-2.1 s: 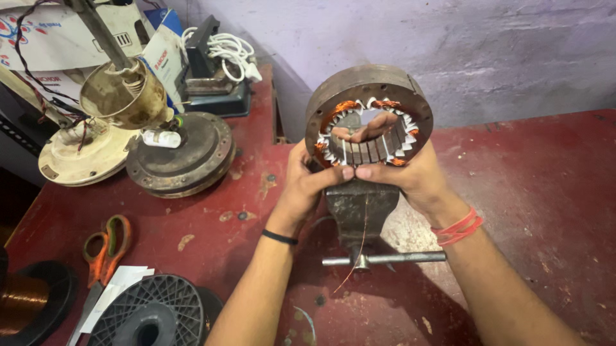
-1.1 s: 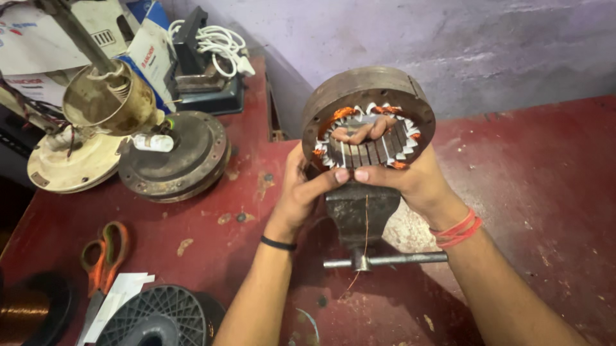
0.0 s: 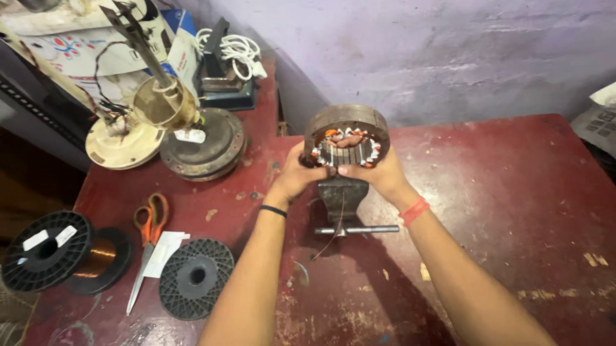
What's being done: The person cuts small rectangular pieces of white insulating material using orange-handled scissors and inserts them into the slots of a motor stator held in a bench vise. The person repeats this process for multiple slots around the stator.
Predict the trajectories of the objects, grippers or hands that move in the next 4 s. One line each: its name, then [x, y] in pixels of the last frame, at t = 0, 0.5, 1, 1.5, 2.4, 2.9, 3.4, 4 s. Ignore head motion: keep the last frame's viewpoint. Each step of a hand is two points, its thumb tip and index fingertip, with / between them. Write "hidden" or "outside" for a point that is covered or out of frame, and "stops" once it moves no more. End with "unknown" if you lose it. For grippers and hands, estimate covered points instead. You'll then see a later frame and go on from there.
thin copper wire strand: [339, 223] [335, 233] [375, 192] [413, 196] [357, 185] [383, 178] [361, 174] [361, 178]
left hand: [332, 173]/[333, 145] [330, 176]/[332, 146] [329, 179]/[331, 149] [330, 181]/[332, 151] [328, 181]/[330, 149] [330, 182]/[331, 150] [333, 182]/[332, 149] [353, 224]/[337, 208]
right hand: [339, 171]/[343, 145] [342, 203]/[344, 209] [381, 192]/[380, 196] [427, 206]/[426, 206] [351, 194]/[358, 188] [383, 183]/[387, 184] [363, 176]/[365, 182] [366, 175]/[369, 181]

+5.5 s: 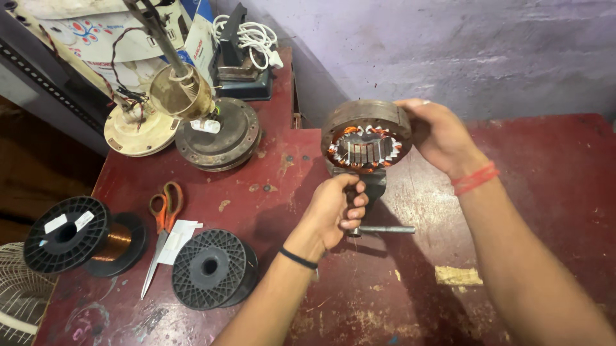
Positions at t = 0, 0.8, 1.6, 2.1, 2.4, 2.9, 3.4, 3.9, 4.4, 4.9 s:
left hand: [354, 180]/[357, 189] [334, 159]/[312, 144] [344, 168]/[340, 130] stops
right hand: [415, 106]/[394, 107] [398, 90]/[372, 107] [355, 172]/[367, 153] [348, 171]/[353, 153] [345, 176]/[353, 160] [371, 192]/[425, 139] [352, 179]/[351, 144] [360, 178]/[376, 131] [381, 182]/[388, 182] [375, 160]/[365, 176]

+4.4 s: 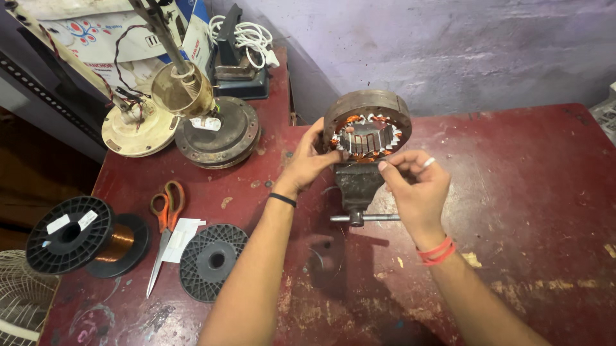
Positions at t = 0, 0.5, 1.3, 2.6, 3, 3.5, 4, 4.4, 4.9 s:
left hand: [345, 159]/[342, 119] [345, 158]/[344, 119] [345, 161]/[344, 123] [347, 164]/[339, 122] [350, 164]/[342, 126] [352, 162]/[341, 123] [350, 159]/[341, 121] [339, 154]/[322, 153] [340, 149]/[347, 165]
right hand: [385, 166]/[391, 166] [379, 145]/[369, 161] [423, 172]/[426, 176] [385, 177]/[400, 162] [386, 165]/[388, 167] [357, 142]/[362, 143] [365, 153]/[351, 138] [362, 180]/[356, 137] [370, 184]/[374, 142]

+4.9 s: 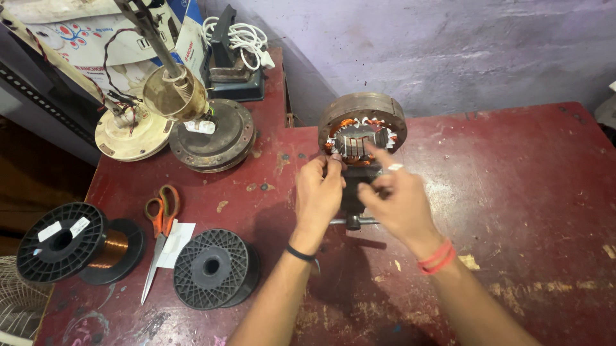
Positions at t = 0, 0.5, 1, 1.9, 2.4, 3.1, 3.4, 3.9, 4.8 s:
small white insulating paper piece: [176, 224] [176, 224] [219, 218] [313, 206] [339, 230] [363, 190] [367, 198] [368, 195] [373, 199]
left hand: [336, 154]/[343, 170] [367, 191]/[352, 181] [171, 245]/[162, 231] [301, 212]/[304, 201] [330, 242]/[338, 224] [345, 192]/[343, 182] [357, 188]/[361, 189] [287, 191]/[290, 192] [374, 195]/[380, 194]
right hand: [366, 190]/[370, 147] [446, 169]/[463, 153] [421, 234]/[419, 231] [344, 207]/[324, 216] [345, 225]/[338, 231] [372, 193]/[368, 191] [378, 197]/[371, 197] [386, 197]/[376, 196] [387, 204]/[379, 192]

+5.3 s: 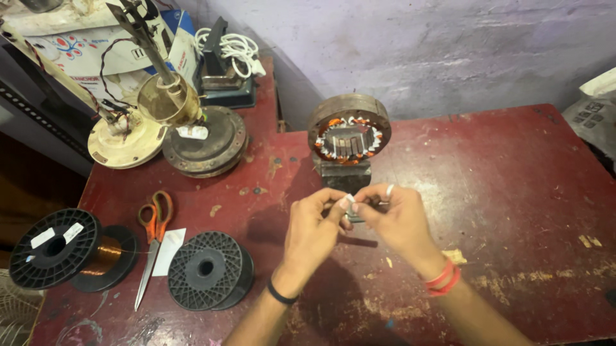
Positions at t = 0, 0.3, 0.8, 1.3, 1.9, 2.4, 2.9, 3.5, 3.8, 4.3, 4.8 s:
orange-handled scissors: [155, 239] [155, 239] [157, 237] [158, 236] [214, 235] [319, 233] [301, 225] [298, 232] [332, 259] [352, 257] [348, 294]
small white insulating paper piece: [349, 200] [376, 194] [394, 195] [394, 199] [384, 204] [354, 218] [310, 193] [301, 196] [338, 222] [359, 229] [373, 269]
left hand: [347, 201]/[353, 201] [243, 195]/[237, 184] [156, 248]/[147, 239] [162, 237]/[145, 235] [66, 202]/[41, 183] [350, 217]/[355, 207] [312, 200]/[309, 186] [309, 205]/[295, 189] [348, 227]/[322, 189] [352, 265]/[360, 207] [347, 227]/[380, 251]
right hand: [356, 206]/[354, 200] [381, 206]/[380, 199] [401, 204]/[400, 198] [401, 208]/[400, 202] [390, 215]/[389, 208] [373, 226]/[359, 221] [348, 272]/[340, 279] [374, 254]/[366, 239] [359, 250]/[350, 224] [369, 224]/[377, 182] [363, 254]/[362, 238]

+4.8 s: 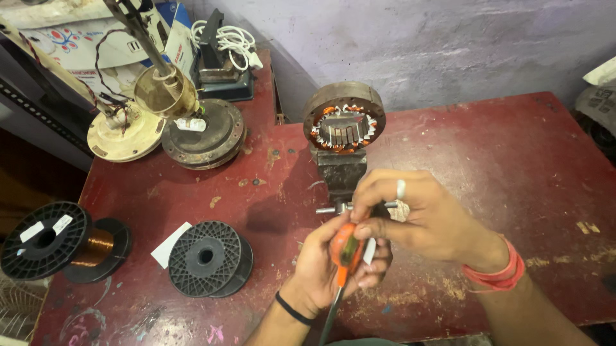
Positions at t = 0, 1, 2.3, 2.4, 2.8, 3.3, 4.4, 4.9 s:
orange-handled scissors: [343, 269] [364, 272] [368, 218] [367, 216] [363, 211] [361, 212] [357, 219] [358, 220]
small white insulating paper piece: [370, 251] hidden [342, 174] [340, 175] [337, 175] stops
left hand: [345, 210]/[376, 233] [367, 243]/[360, 250] [340, 176]/[334, 157] [341, 178]/[333, 159] [336, 177]/[327, 162] [337, 178]/[331, 163] [333, 173]/[329, 160] [334, 173]/[330, 159]
right hand: [358, 232]/[358, 217] [407, 275]/[385, 243] [347, 262]/[360, 212] [346, 260]/[360, 211] [341, 253]/[359, 202] [341, 253]/[354, 203] [341, 257]/[344, 231] [340, 259]/[345, 235]

